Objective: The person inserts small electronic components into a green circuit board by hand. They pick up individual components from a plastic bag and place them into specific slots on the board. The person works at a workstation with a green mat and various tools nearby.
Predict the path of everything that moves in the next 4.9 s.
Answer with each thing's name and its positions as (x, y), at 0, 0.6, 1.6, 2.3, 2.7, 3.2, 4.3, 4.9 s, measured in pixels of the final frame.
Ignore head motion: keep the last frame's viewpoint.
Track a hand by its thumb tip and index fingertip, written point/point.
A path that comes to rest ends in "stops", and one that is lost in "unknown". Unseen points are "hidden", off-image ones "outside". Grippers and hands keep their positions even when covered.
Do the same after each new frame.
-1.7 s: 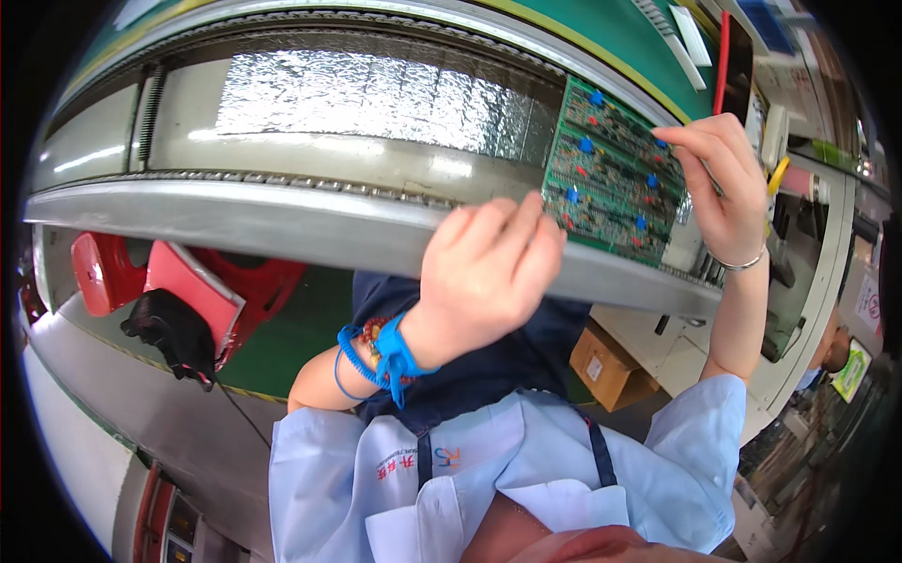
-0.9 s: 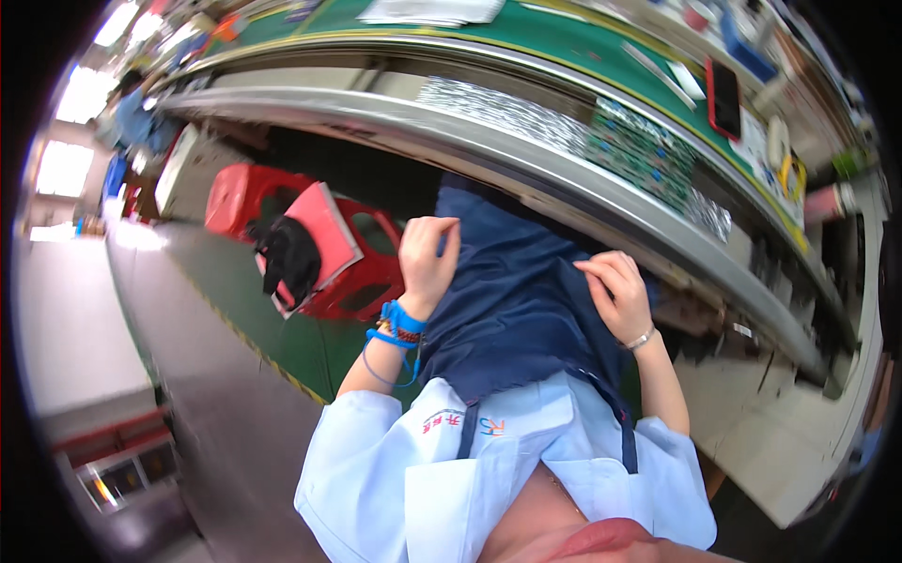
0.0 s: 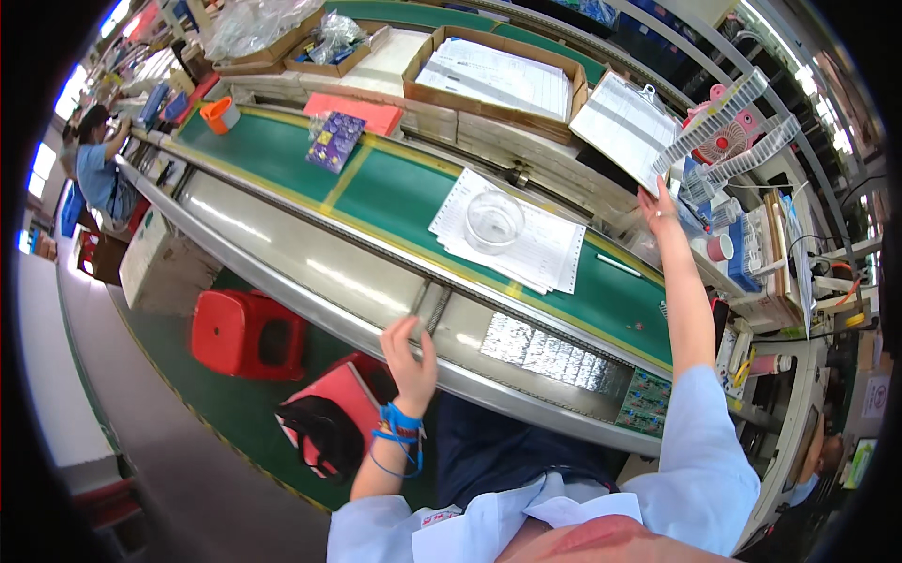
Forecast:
clipboard with white forms: (627, 129) (541, 105) (470, 102) stops
small clear plastic bag: hidden (632, 102) (612, 61) (586, 253) (642, 94) (644, 87) stops
clear bag of white components: hidden (663, 105) (663, 105) hidden hidden hidden (648, 109) (610, 184)
left hand: (422, 336)/(413, 321) (406, 345)/(407, 328) (488, 280)/(490, 269) (589, 258)/(590, 268) (563, 239)/(568, 236) (529, 268)/(535, 267) (550, 270)/(555, 269) (566, 180)/(580, 162)
right hand: (651, 178)/(648, 184) (563, 176)/(566, 174) (623, 72)/(622, 76) (600, 270)/(612, 274) (656, 94)/(659, 102) (650, 128)/(656, 135) (671, 88)/(671, 93) (685, 170)/(677, 170)

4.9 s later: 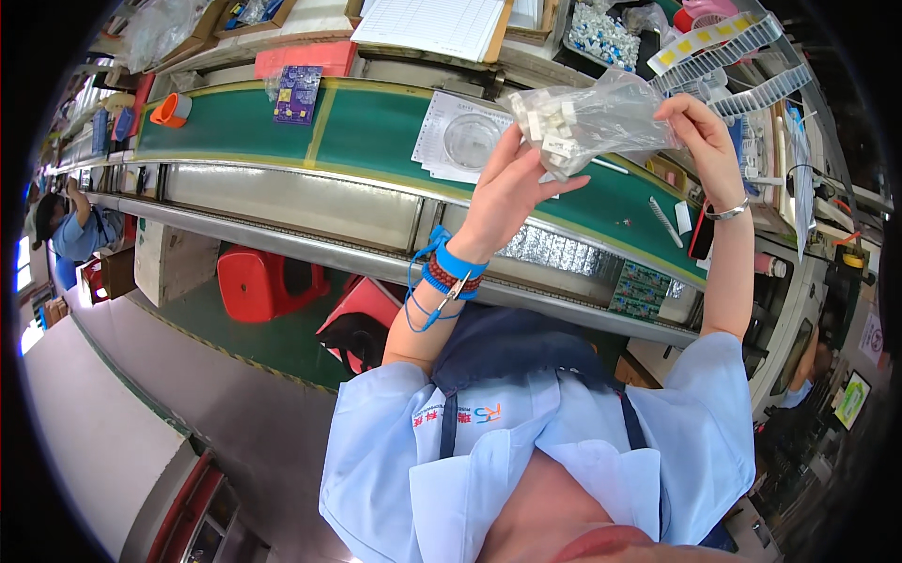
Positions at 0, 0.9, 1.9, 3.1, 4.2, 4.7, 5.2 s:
clear bag of white components: (585, 121) (599, 175) (605, 194) (581, 195) (582, 198) (578, 198) (569, 200)
left hand: (532, 142)/(550, 108) (559, 199)/(547, 130) (566, 255)/(550, 148) (558, 218)/(535, 142) (569, 224)/(538, 133) (572, 224)/(541, 141) (563, 243)/(524, 135)
right hand: (669, 115)/(660, 111) (646, 174)/(622, 151) (648, 217)/(635, 208) (613, 250)/(595, 195) (637, 245)/(615, 213) (625, 241)/(608, 216) (611, 214)/(608, 174)

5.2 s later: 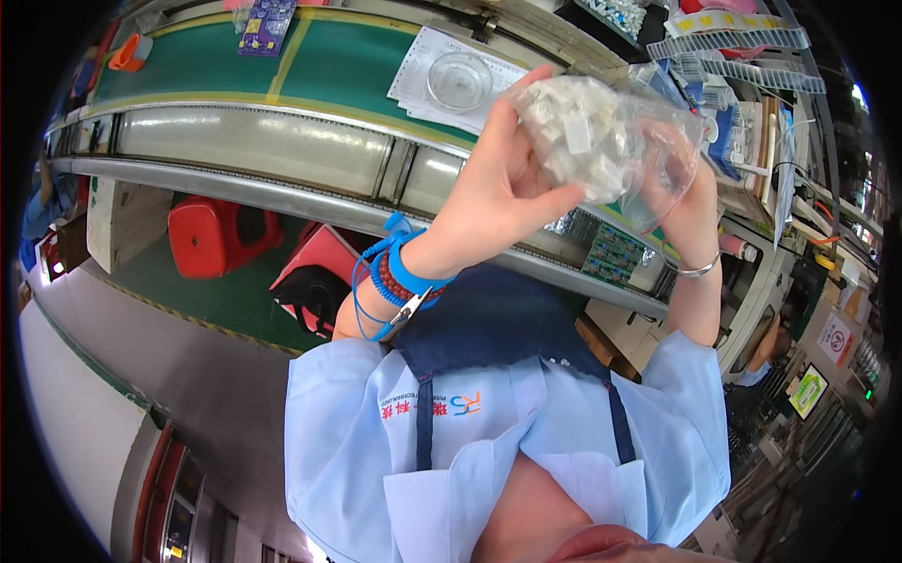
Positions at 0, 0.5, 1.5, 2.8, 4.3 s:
clear bag of white components: (603, 144) (594, 151) (594, 163) (603, 170) (596, 178)
left hand: (581, 192)/(545, 69) (559, 176)/(538, 91) (559, 158)/(565, 113) (558, 164)/(558, 117) (542, 135)/(589, 148)
right hand: (623, 170)/(625, 128) (610, 183)/(623, 136) (610, 189)/(621, 143) (621, 177)/(634, 151) (600, 162)/(606, 152)

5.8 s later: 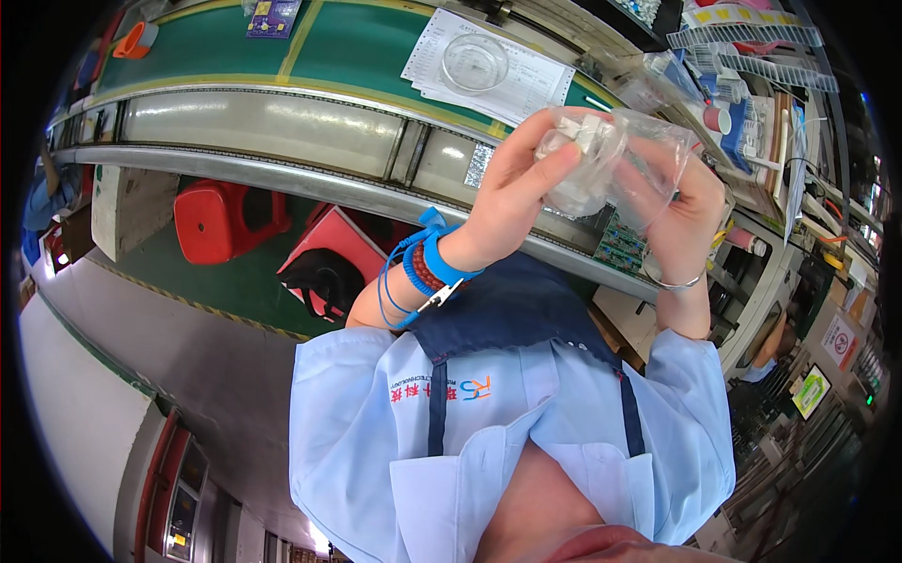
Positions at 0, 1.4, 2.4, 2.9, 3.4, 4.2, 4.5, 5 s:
clear bag of white components: (609, 165) (622, 170) (593, 177) (598, 181) (605, 180) (611, 160) (614, 160) (603, 158)
left hand: (573, 147)/(596, 114) (556, 137)/(556, 105) (558, 139)/(566, 134) (560, 140)/(570, 127) (564, 144)/(562, 117) (569, 172)/(554, 112) (573, 185)/(545, 122) (561, 172)/(550, 108)
right hand: (608, 168)/(620, 143) (642, 169)/(661, 134) (572, 182)/(590, 137) (585, 186)/(604, 136) (594, 183)/(614, 136) (616, 138)/(623, 111) (624, 138)/(622, 109) (620, 121)/(603, 101)

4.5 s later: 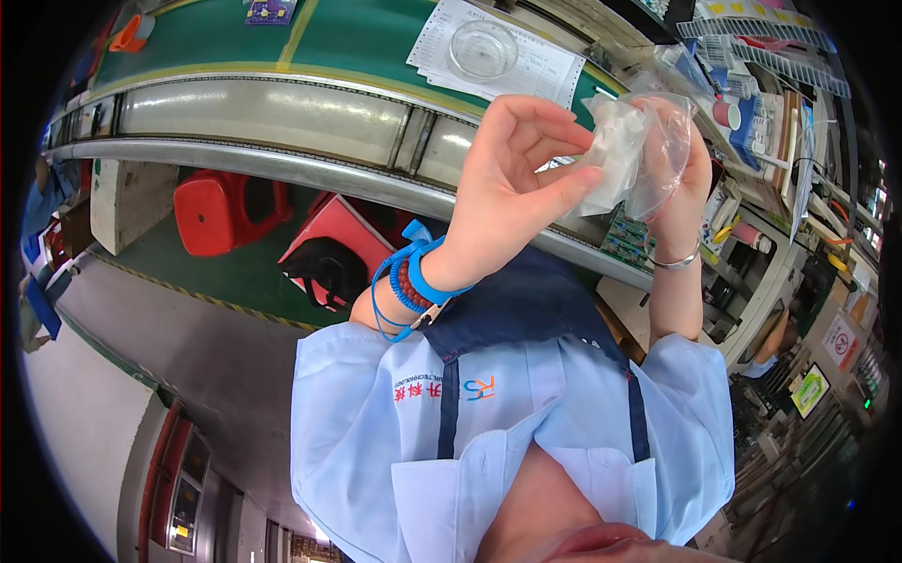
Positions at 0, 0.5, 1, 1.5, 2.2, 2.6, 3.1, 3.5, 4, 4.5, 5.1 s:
clear bag of white components: (631, 155) (621, 152) (623, 144) (606, 128) (600, 137) (595, 132) (578, 129) (574, 127) (574, 126) (585, 92) outside
left hand: (590, 180)/(562, 114) (578, 166)/(567, 99) (589, 165)/(570, 96) (563, 136)/(538, 98) (550, 122)/(529, 94) (554, 122)/(530, 104) (542, 113)/(526, 98) (541, 116)/(527, 103) (531, 111)/(516, 103) (511, 98)/(504, 88) (460, 111)/(457, 104)
right hand: (641, 132)/(639, 103) (637, 114)/(619, 93) (642, 102)/(614, 83) (639, 105)/(623, 83) (602, 149)/(591, 128) (582, 141)/(581, 126) (568, 136)/(565, 115) (560, 137)/(561, 108) (576, 129)/(575, 103) (628, 72)/(608, 67) outside

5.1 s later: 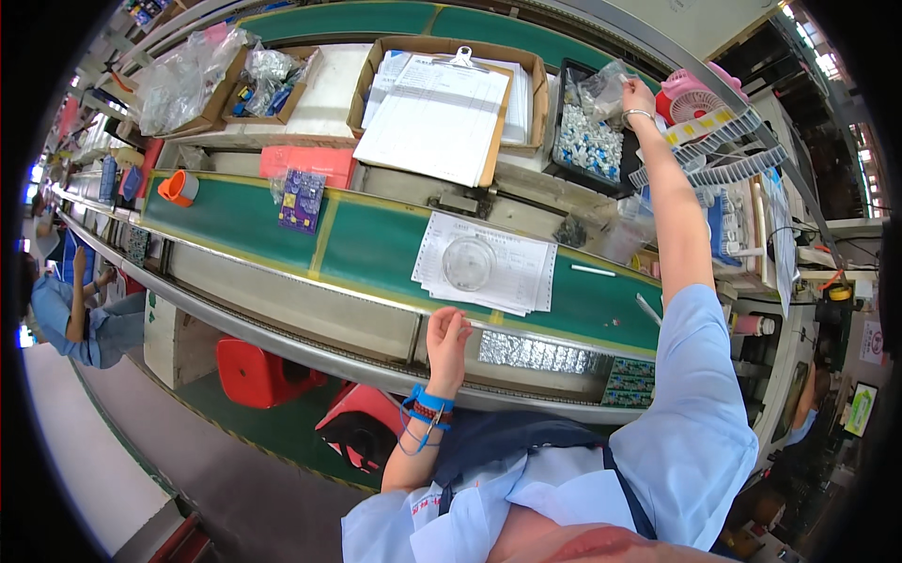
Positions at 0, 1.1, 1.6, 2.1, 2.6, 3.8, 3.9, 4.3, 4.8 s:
small white component: hidden (406, 315) (280, 350) (198, 399) (188, 418) (174, 462) (175, 462) hidden hidden
left hand: (457, 316)/(454, 309) (398, 329)/(388, 318) (281, 367)/(268, 364) (202, 408)/(194, 398) (190, 425)/(184, 413) (176, 462)/(177, 466) (177, 461)/(179, 465) (185, 459)/(183, 462) (228, 376)/(228, 372)
right hand: (619, 78)/(624, 80) (424, 324)/(407, 307) (296, 348)/(285, 340) (207, 402)/(198, 394) (198, 426)/(188, 417) (413, 328)/(411, 327) (415, 326)/(414, 326) (423, 331)/(421, 331) (477, 354)/(473, 348)

